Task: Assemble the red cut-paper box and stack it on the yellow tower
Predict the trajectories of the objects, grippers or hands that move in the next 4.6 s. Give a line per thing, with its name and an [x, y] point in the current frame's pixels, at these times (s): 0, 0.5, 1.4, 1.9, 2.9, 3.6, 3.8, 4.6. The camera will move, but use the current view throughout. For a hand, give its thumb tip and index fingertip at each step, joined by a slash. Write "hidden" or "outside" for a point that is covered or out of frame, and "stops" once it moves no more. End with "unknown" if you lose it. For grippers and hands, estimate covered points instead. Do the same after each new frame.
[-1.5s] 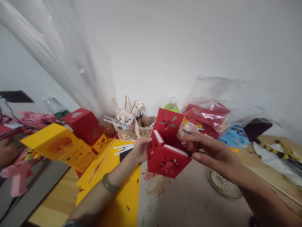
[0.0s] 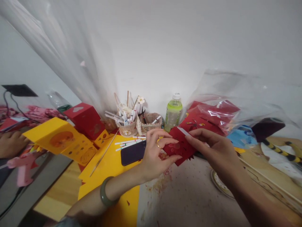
red cut-paper box: [180, 146] [179, 146] [177, 159] [183, 168] [178, 152] [176, 154] [177, 156] [174, 150]
white tape backing strip: [183, 131] [183, 132] [175, 152] [177, 154] [184, 144] [183, 146] [183, 149] hidden
left hand: [183, 157]/[179, 142] [167, 143]/[168, 133] [174, 163]/[171, 156] [173, 166]/[167, 157] [183, 162]/[179, 159] [181, 163]/[180, 161] [180, 160]/[180, 161] [168, 146]/[165, 149]
right hand: [185, 135]/[185, 140] [184, 135]/[184, 140] [180, 151]/[183, 158] [182, 153]/[188, 162] [187, 158]/[180, 153] [183, 159]/[180, 162] [184, 154]/[181, 158] unknown

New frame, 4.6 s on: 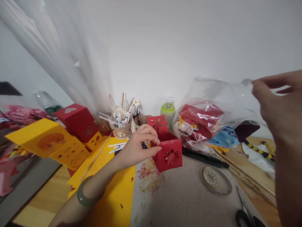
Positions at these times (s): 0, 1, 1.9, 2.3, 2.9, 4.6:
red cut-paper box: [167, 149] [168, 154] [179, 161] [174, 158] [164, 146] [166, 144]
white tape backing strip: hidden hidden [171, 147] [167, 152] [167, 140] [234, 90]
left hand: [161, 146]/[159, 149] [156, 145]/[155, 145] [157, 141]/[163, 135] [167, 161]/[166, 156] [165, 151]/[163, 151] [160, 150]/[157, 151]

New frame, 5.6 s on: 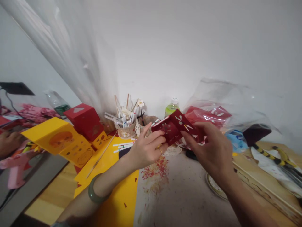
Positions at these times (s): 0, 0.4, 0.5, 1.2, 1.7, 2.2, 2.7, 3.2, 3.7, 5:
red cut-paper box: [174, 129] [175, 136] [180, 140] [181, 159] [165, 153] [165, 158] [165, 160] [167, 161] [168, 162] [174, 147]
white tape backing strip: [160, 122] [161, 134] [161, 135] [166, 142] [169, 148] [170, 146] [169, 148] [168, 149] hidden hidden
left hand: [166, 144]/[166, 146] [178, 165]/[180, 157] [179, 172]/[183, 155] [166, 162]/[170, 166] [163, 144]/[165, 147] [165, 144]/[168, 147] [167, 149]/[168, 150] [166, 147]/[170, 149] [166, 147]/[168, 150] [150, 130]/[152, 134]
right hand: [183, 130]/[190, 128] [185, 131]/[186, 131] [186, 130]/[187, 128] [180, 139]/[178, 126] [176, 150]/[175, 153] [173, 146]/[175, 152] [169, 150]/[170, 154] [170, 151]/[169, 153] [170, 151]/[169, 153] [178, 149]/[179, 154]

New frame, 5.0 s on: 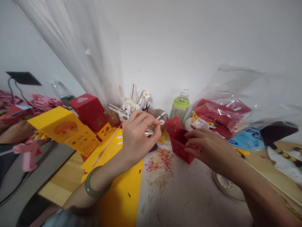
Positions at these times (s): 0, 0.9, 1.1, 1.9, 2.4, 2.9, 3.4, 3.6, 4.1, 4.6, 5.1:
red cut-paper box: [182, 143] [185, 144] [185, 144] [180, 134] [188, 142] [189, 142] [187, 143] [188, 143] [189, 149] [188, 154] [182, 163]
left hand: [157, 123]/[160, 128] [161, 125]/[160, 116] [164, 128]/[158, 118] [178, 143]/[159, 119] [188, 174]/[174, 132] [189, 178]/[186, 153] [180, 168]/[182, 148] [181, 168]/[184, 146] [181, 174]/[181, 138] [178, 169]/[174, 143] [162, 159]/[169, 136]
right hand: [186, 145]/[187, 150] [256, 77]/[260, 70] [252, 82]/[254, 76] [248, 98]/[241, 90] [209, 155]/[210, 143] [209, 146]/[210, 140] [215, 143]/[205, 144] [204, 143]/[205, 143] [206, 142]/[215, 111] [212, 141]/[202, 132] [228, 181]/[212, 115]

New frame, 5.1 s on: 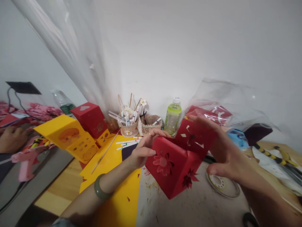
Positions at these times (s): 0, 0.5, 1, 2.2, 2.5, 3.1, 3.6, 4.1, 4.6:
red cut-paper box: [175, 161] [181, 162] [184, 149] [175, 152] stops
left hand: [157, 157]/[163, 138] [163, 162]/[172, 140] [170, 176]/[169, 128] [175, 178]/[174, 135] [176, 176]/[174, 132] [176, 177]/[177, 131] [174, 178]/[179, 136] [174, 179]/[177, 134] [175, 180]/[176, 133]
right hand: [207, 169]/[195, 119] [198, 171]/[190, 124] [195, 161]/[198, 121] [185, 176]/[180, 138] [183, 174]/[179, 140] [182, 172]/[177, 139] [182, 173]/[176, 141] stops

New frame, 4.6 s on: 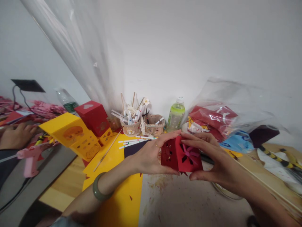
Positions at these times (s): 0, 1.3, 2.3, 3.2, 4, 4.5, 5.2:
red cut-paper box: [181, 154] [183, 151] [181, 147] [189, 152] [183, 139] [182, 141] [183, 143]
left hand: [179, 181]/[181, 133] [182, 175]/[184, 137] [182, 173]/[176, 130] [184, 176]/[179, 132] [182, 154]/[178, 142] [177, 150]/[174, 148] [177, 155]/[172, 123]
right hand: [187, 176]/[181, 142] [190, 164]/[189, 132] [193, 160]/[177, 156] [195, 179]/[192, 133] [180, 152]/[200, 135] [178, 153]/[196, 144] [176, 157]/[201, 148]

